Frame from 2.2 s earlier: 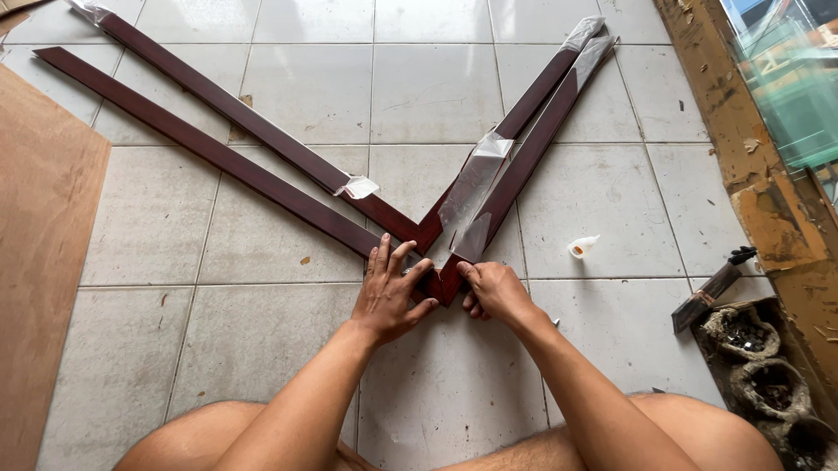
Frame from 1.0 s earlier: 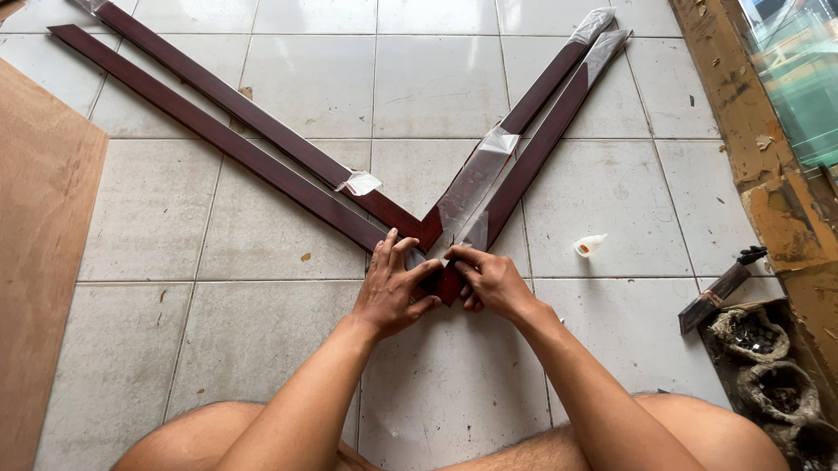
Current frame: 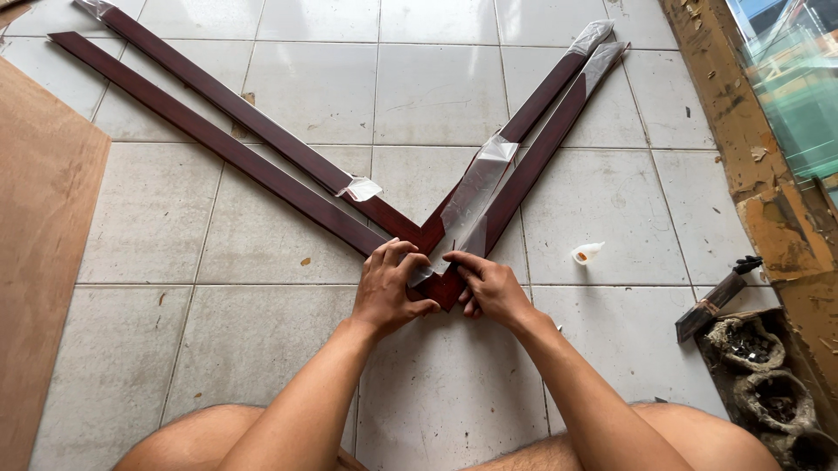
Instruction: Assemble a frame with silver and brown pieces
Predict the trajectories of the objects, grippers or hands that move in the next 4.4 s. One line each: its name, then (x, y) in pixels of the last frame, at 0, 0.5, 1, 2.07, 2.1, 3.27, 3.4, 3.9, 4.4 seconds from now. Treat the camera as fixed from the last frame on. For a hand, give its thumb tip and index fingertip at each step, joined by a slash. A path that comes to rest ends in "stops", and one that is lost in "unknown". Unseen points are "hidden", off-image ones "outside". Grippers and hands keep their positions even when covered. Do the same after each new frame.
small white glue bottle: (585, 254) (585, 254) (585, 254) (585, 254) (585, 254) (585, 254) (585, 254) (486, 314) (479, 336)
left hand: (436, 311)/(427, 267) (438, 312)/(435, 273) (440, 314)/(439, 273) (440, 317)/(444, 278) (439, 316)/(445, 278) (441, 318)/(454, 296) (441, 318)/(455, 295) (443, 316)/(459, 294) (445, 316)/(461, 292)
right hand: (460, 269)/(451, 255) (461, 273)/(450, 259) (462, 272)/(449, 257) (463, 275)/(458, 240) (463, 276)/(460, 238) (534, 290)/(548, 278) (559, 278)/(605, 267) (473, 318)/(479, 304) (473, 339)/(481, 334)

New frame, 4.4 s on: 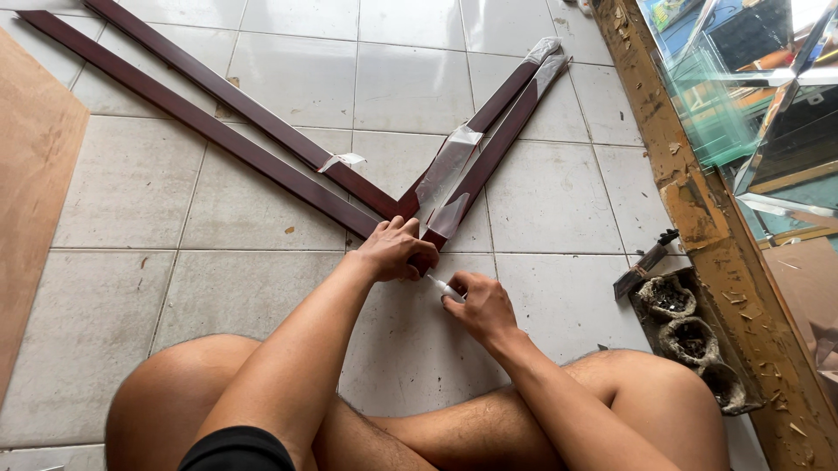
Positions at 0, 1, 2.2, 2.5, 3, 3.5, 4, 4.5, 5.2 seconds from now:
small white glue bottle: (449, 292) (446, 292) (446, 290) (445, 290) (445, 289) (471, 271) (505, 257) stops
right hand: (444, 298)/(450, 294) (442, 298)/(448, 296) (439, 294)/(446, 295) (439, 295)/(447, 295) (438, 294)/(447, 295) (464, 283)/(467, 272) (495, 268)/(525, 236) (434, 297)/(447, 260) (423, 282)/(439, 267)

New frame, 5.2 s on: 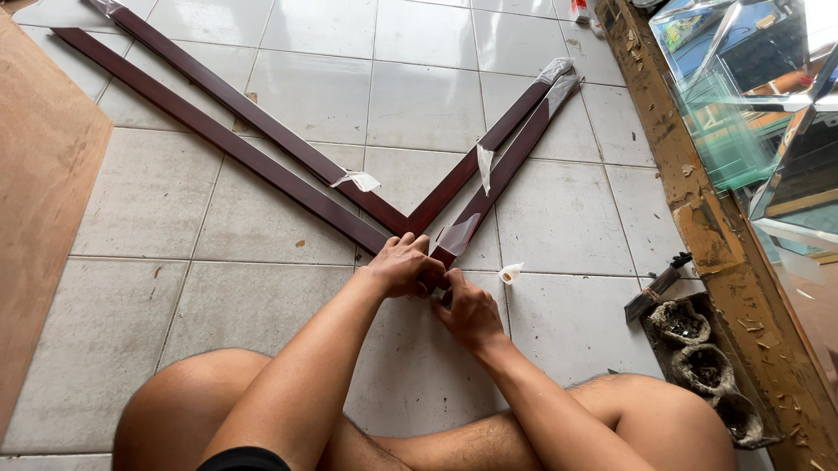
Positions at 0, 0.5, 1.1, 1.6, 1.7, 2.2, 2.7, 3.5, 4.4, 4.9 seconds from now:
L-shaped brown frame section with silver back: (436, 268) (437, 265) (437, 265) (428, 274) (428, 275) (431, 275) (435, 272) (430, 270) (423, 253) (422, 250)
left hand: (424, 299)/(436, 280) (426, 298)/(440, 283) (431, 296)/(444, 274) (418, 297)/(416, 256) (417, 293)/(416, 257) (416, 295)/(416, 256) (434, 279)/(418, 221) (359, 220)/(341, 213) (377, 185)/(349, 164) (384, 182)/(352, 135)
right hand: (430, 298)/(445, 284) (461, 288)/(461, 283) (460, 289)/(458, 286) (460, 288)/(457, 286) (461, 286)/(456, 284) (458, 271)/(454, 272) (456, 243)/(454, 248) (450, 254)/(451, 241) (443, 256)/(450, 240) (443, 270)/(444, 251)

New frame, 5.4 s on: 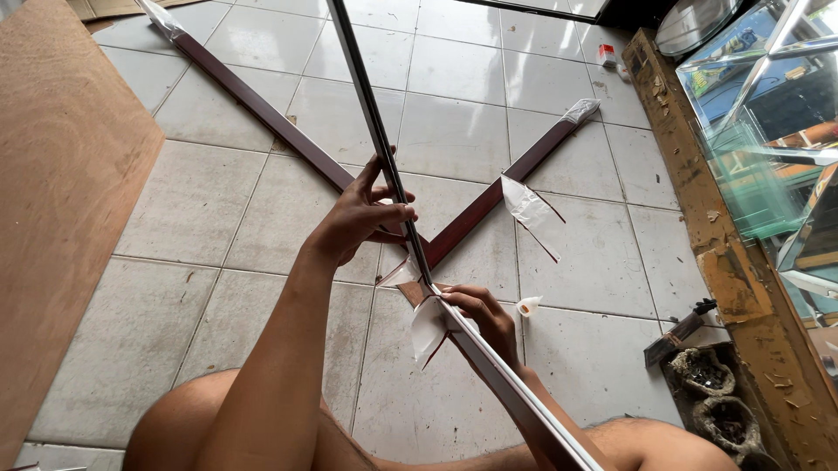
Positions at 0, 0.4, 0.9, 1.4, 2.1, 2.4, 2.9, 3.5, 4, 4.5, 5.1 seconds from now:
small white glue bottle: (526, 306) (526, 306) (529, 306) (500, 284) (464, 292) (465, 290) (465, 288) (462, 285) (462, 285) (482, 282) (524, 297)
right hand: (441, 324)/(445, 297) (434, 328)/(441, 309) (527, 306)/(524, 280) (489, 286)/(484, 279) (451, 300)/(454, 301) (451, 297)/(456, 304) (450, 295)/(462, 307) (451, 290)/(474, 306) (449, 288)/(478, 306) (475, 288)/(469, 288) (530, 310)/(560, 280)

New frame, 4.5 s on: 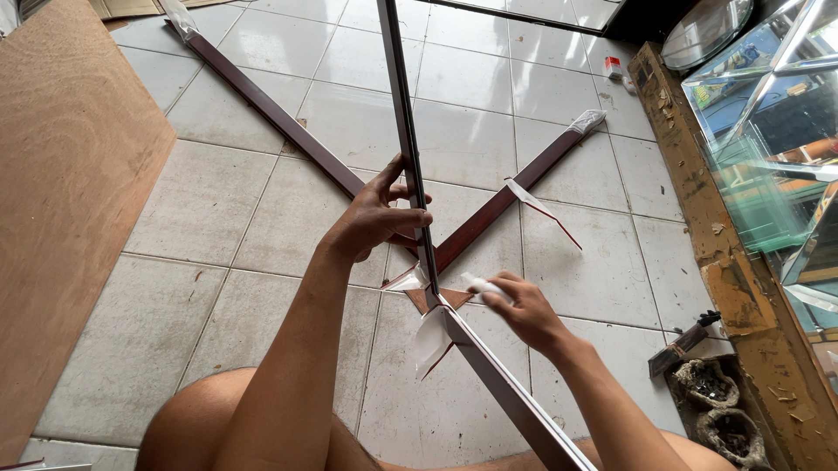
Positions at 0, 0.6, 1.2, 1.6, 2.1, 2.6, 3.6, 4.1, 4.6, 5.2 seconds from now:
L-shaped brown frame section with silver back: (436, 298) (436, 300) (439, 295) (434, 286) (439, 277) (438, 289) (498, 290) (497, 297) (493, 289) (457, 303)
small white glue bottle: (487, 288) (529, 303) stops
left hand: (430, 223)/(407, 152) (432, 222)/(406, 153) (425, 215)/(409, 150) (422, 203)/(384, 151) (421, 198)/(384, 150) (422, 210)/(390, 176) (488, 212)/(464, 201) (482, 223)/(462, 219) (532, 230)/(511, 189) (391, 250)/(377, 233)
right hand: (479, 293)/(473, 293) (533, 317)/(563, 288) (457, 330)/(456, 311) (487, 291)/(485, 277) (489, 292)/(486, 269) (486, 295)/(488, 273) (536, 269)/(533, 255) (528, 259)/(523, 254) (492, 253)/(496, 265) (556, 273)/(552, 252)

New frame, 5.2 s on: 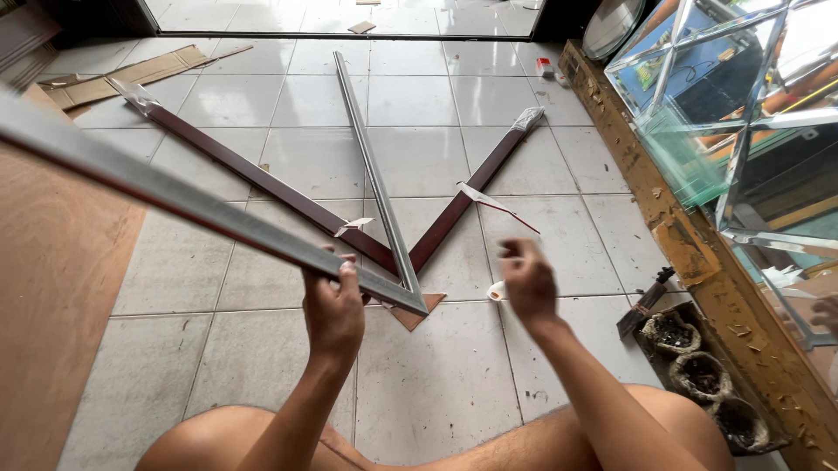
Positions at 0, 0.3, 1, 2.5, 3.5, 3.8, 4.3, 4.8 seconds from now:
L-shaped brown frame section with silver back: (414, 302) (431, 292) (427, 299) (428, 299) (428, 300) (427, 298) (434, 292) (433, 291)
small white glue bottle: (498, 292) (495, 294) (458, 290) (458, 291) (464, 295) (512, 275) (511, 283) (509, 294)
left hand: (343, 265)/(330, 252) (325, 285)/(308, 282) (320, 299)/(318, 302) (323, 299)/(309, 305) (323, 298)/(309, 303) (323, 301)/(311, 305) (330, 292)/(317, 297) (328, 289)/(314, 294)
right hand: (508, 261)/(503, 242) (489, 305)/(501, 276) (446, 297)/(452, 304) (451, 304)/(450, 303) (454, 305)/(456, 306) (505, 281)/(513, 273) (492, 313)/(490, 280) (455, 320)/(440, 275)

